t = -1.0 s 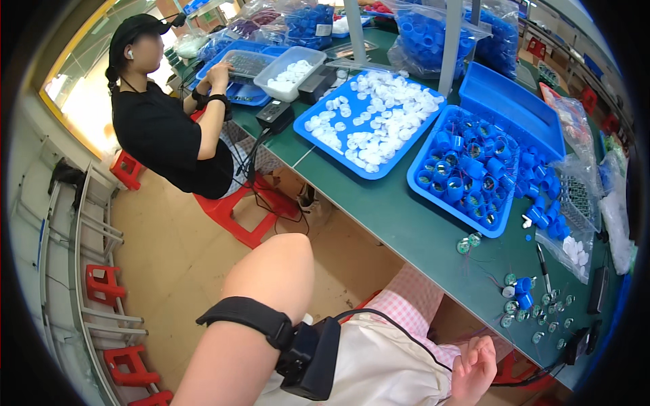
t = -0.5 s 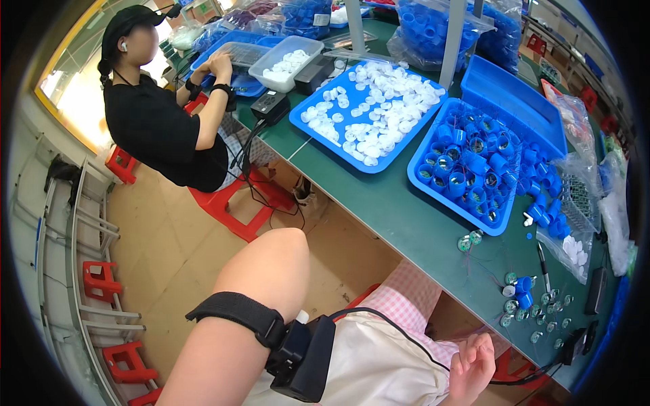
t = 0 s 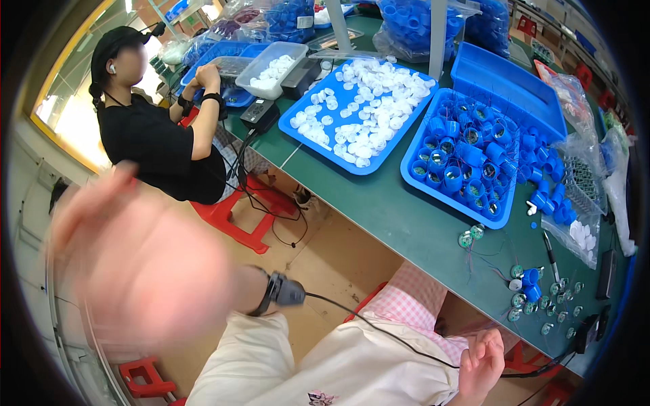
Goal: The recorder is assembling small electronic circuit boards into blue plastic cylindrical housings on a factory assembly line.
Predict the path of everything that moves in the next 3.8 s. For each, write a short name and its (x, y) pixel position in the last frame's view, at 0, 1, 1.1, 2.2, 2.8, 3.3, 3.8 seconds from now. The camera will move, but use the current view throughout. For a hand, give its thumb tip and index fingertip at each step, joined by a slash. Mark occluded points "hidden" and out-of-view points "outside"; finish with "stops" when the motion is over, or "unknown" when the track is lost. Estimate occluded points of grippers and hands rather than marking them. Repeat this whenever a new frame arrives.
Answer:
blue tray of white plastic discs: (357, 111) (357, 111) (357, 111) (387, 116) (402, 116) stops
left hand: (87, 291)/(75, 213) (339, 115)/(325, 107) (347, 116)/(335, 106) (372, 114)/(362, 107) (359, 90)/(351, 97) (592, 226)/(585, 215) (594, 217)/(587, 216)
right hand: (494, 339)/(487, 340) (511, 337)/(505, 339) (511, 337)/(506, 339) (510, 345)/(507, 345) (509, 363)/(505, 358) (507, 382)/(504, 378) (507, 399)/(506, 394)

